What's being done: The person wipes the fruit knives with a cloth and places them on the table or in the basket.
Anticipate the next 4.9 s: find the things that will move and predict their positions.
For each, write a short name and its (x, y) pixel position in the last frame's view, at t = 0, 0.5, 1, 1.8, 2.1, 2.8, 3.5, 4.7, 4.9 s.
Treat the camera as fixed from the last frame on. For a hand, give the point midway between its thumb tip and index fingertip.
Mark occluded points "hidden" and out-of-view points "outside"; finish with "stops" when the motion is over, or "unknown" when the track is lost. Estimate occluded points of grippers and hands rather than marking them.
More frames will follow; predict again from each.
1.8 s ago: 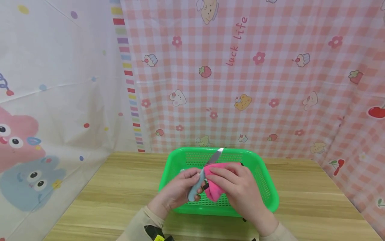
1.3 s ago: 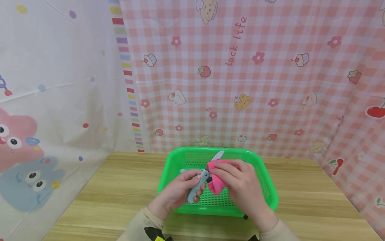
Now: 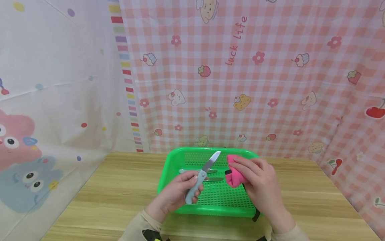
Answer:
fruit knife with light blue handle: (202, 175) (204, 174) (206, 176) (208, 181) (207, 181) (201, 174) (198, 170) (201, 175) (202, 174)
pink cloth with black trim: (236, 171) (224, 179) (221, 182) (229, 174) (234, 171) (238, 174) (237, 176) (217, 183) (218, 182)
left hand: (202, 175) (204, 173) (205, 175) (207, 180) (206, 180) (202, 176) (196, 170) stops
right hand: (233, 167) (220, 172) (215, 175) (226, 167) (231, 164) (235, 167) (234, 169) (211, 176) (213, 175)

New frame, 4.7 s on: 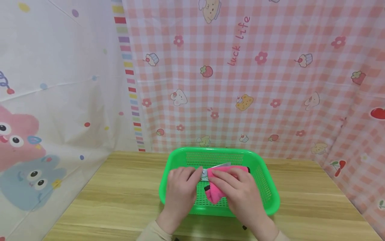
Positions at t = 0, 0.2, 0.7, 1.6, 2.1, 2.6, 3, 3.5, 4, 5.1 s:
pink cloth with black trim: (219, 183) (220, 183) (232, 176) (245, 174) (235, 178) (219, 183) (222, 182) (233, 177) (239, 175) (232, 182)
right hand: (213, 176) (215, 175) (228, 170) (243, 169) (231, 172) (215, 176) (218, 175) (231, 170) (237, 169) (230, 174)

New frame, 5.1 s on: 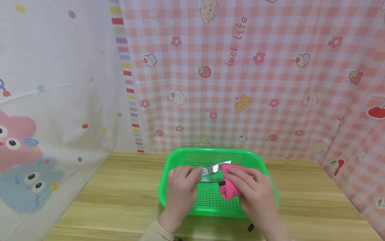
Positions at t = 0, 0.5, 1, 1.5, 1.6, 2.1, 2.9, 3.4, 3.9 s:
fruit knife with light blue handle: (204, 172) (207, 173) (210, 171) (211, 162) (212, 160) (210, 159) (205, 170) (206, 179) hidden
pink cloth with black trim: (230, 182) (221, 183) (241, 175) (271, 176) (277, 176) (294, 180) (297, 181) (297, 183) hidden
left hand: (202, 169) (206, 169) (208, 167) (210, 162) (211, 160) (208, 158) (204, 169) (204, 178) unknown
right hand: (228, 174) (218, 176) (239, 169) (267, 170) (272, 170) (288, 175) (292, 179) (292, 179) unknown

